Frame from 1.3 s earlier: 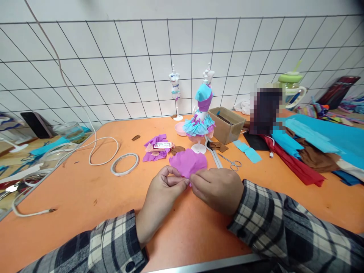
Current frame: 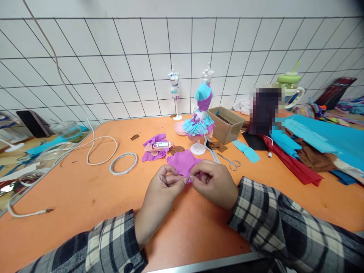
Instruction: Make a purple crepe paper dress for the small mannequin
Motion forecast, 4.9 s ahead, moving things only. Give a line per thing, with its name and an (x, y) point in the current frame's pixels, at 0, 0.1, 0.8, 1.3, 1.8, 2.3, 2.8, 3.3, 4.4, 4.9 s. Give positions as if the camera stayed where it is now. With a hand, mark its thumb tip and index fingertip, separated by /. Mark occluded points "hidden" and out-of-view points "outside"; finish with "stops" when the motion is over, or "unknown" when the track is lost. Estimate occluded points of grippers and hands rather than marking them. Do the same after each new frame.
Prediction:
purple crepe paper sheet: (185, 163) (185, 163) (184, 162) (185, 162) (185, 162) (186, 162) (185, 162) (185, 163) (193, 168) (197, 173)
white tape backing strip: hidden hidden hidden hidden hidden hidden hidden (191, 177) (225, 137) (234, 121)
left hand: (190, 177)/(177, 174) (189, 176)/(177, 174) (188, 177)/(177, 171) (189, 179)/(175, 172) (190, 177)/(176, 171) (188, 179)/(176, 169) (187, 177)/(176, 170) (188, 178)/(178, 169) (182, 177)/(179, 168) (185, 186)/(187, 184)
right hand: (194, 178)/(192, 179) (193, 176)/(191, 178) (190, 176)/(187, 177) (190, 179)/(187, 180) (190, 176)/(188, 178) (190, 179)/(187, 181) (191, 176)/(187, 173) (193, 178)/(192, 178) (233, 135)/(234, 137) (239, 122)/(235, 121)

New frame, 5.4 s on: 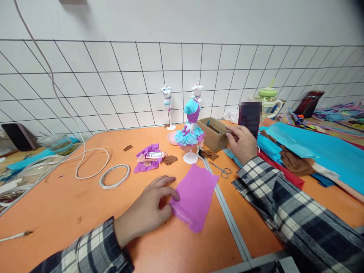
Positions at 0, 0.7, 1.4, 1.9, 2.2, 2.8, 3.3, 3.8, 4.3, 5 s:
purple crepe paper sheet: (195, 196) (185, 182) (180, 177) (181, 176) (180, 176) (180, 173) (182, 175) (182, 181) (183, 181) (179, 179)
left hand: (167, 207)/(178, 201) (174, 216)/(188, 206) (177, 209)/(180, 200) (172, 199)/(175, 202) (173, 200)/(175, 202) (175, 193)/(177, 196) (184, 206)/(183, 196) (188, 218)/(185, 198) (188, 217)/(185, 200) (188, 214)/(186, 196)
right hand: (229, 134)/(226, 127) (189, 195)/(186, 184) (188, 201)/(188, 201) (188, 198)/(184, 188) (186, 199)/(186, 195) (191, 193)/(191, 195) (190, 192)/(191, 194) (190, 189)/(190, 189) (195, 188)/(197, 190) (199, 189)/(187, 190)

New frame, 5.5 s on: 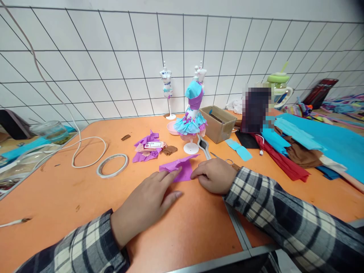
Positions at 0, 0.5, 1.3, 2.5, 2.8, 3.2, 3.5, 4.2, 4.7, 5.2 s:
purple crepe paper sheet: (180, 169) (184, 178) (187, 170) (187, 173) stops
small metal scissors: (226, 161) hidden hidden (219, 165) (213, 152) (185, 167) (183, 171) (171, 184) (174, 182) (178, 188)
brown crepe paper scrap: (235, 167) (235, 167) (235, 167) (235, 167) (235, 167) (235, 167) (235, 167) (241, 173) (177, 171) (170, 175)
left hand: (178, 192)/(180, 174) (169, 184)/(179, 175) (131, 159)/(125, 159) (155, 177)/(155, 182) (156, 179)/(158, 184) (183, 181)/(184, 180) (172, 179)/(175, 186) (172, 174)/(172, 182) (174, 174)/(171, 183) (176, 177)/(172, 189)
right hand: (200, 176)/(190, 179) (199, 172)/(191, 173) (199, 164)/(197, 165) (228, 165)/(227, 165) (221, 155)/(218, 154) (185, 177)/(178, 164) (190, 187)/(177, 165) (242, 162)/(239, 162) (175, 161)/(177, 164) (170, 173)/(170, 161)

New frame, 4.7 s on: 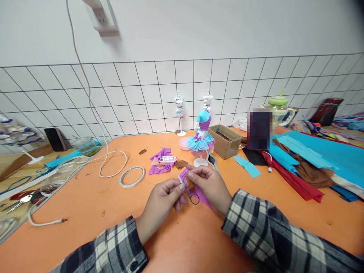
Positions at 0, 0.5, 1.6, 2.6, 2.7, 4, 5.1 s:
small metal scissors: (188, 191) (191, 197) (194, 191) (193, 192) (193, 192) (194, 195) (201, 204)
brown crepe paper scrap: (191, 182) (184, 185) (185, 175) (200, 175) (198, 176) (211, 159) (198, 184)
left hand: (188, 184)/(185, 194) (189, 188)/(186, 199) (194, 183)/(193, 193) (195, 188)/(192, 198) (195, 187)/(192, 197) (196, 191)/(192, 203) (201, 195)/(195, 210)
right hand: (189, 173)/(191, 176) (185, 183)/(184, 173) (187, 174)/(188, 179) (202, 169)/(199, 170) (200, 172)/(195, 172) (216, 158)/(219, 151) (194, 187)/(196, 172)

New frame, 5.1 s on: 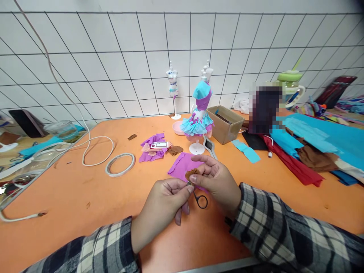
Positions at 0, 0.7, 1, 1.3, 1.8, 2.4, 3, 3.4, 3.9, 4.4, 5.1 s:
small metal scissors: (196, 196) (184, 182) (181, 181) (182, 184) (187, 193) (192, 186) (191, 190) (185, 182) (186, 178) (196, 190) (190, 185)
brown crepe paper scrap: (192, 175) (215, 149) (215, 152) (213, 153) (199, 165) (189, 170) (182, 175) (190, 167) (189, 169) stops
left hand: (196, 186)/(189, 202) (188, 182)/(187, 187) (168, 175)/(186, 169) (184, 186)/(189, 168) (195, 186)/(192, 181) (191, 176)/(190, 176) (190, 181)/(190, 176) (193, 189)/(193, 185) (194, 181)/(190, 193) (195, 183)/(199, 197) (194, 183)/(190, 197)
right hand: (188, 178)/(191, 160) (218, 146)/(217, 134) (214, 151)/(207, 142) (211, 154)/(203, 143) (195, 167)/(200, 163) (187, 173)/(191, 171) (184, 180)/(181, 173) (188, 172)/(187, 171) (186, 176)/(188, 178) (187, 174)/(188, 178) (191, 173)/(187, 170)

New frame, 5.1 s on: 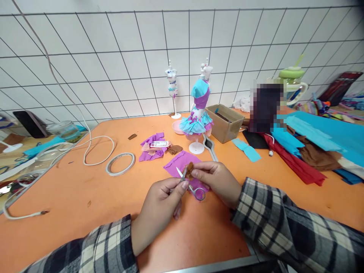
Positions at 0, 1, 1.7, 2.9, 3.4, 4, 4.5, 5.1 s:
small metal scissors: (188, 184) (192, 209) (192, 201) (195, 213) (189, 201) (191, 207) (197, 220) (199, 218)
brown crepe paper scrap: (190, 170) (209, 161) (187, 182) hidden hidden hidden hidden hidden
left hand: (192, 182)/(189, 196) (198, 204)/(188, 226) (193, 193)/(185, 209) (194, 211)/(182, 227) (191, 197)/(183, 214) (191, 205)/(179, 219) (197, 217)/(186, 236) (197, 216)/(182, 233)
right hand: (189, 172)/(185, 169) (207, 156)/(210, 159) (189, 183)/(188, 181) (202, 196)/(203, 197) (197, 181)/(187, 181) (192, 194)/(190, 197) (200, 208)/(199, 211) (202, 206)/(202, 208)

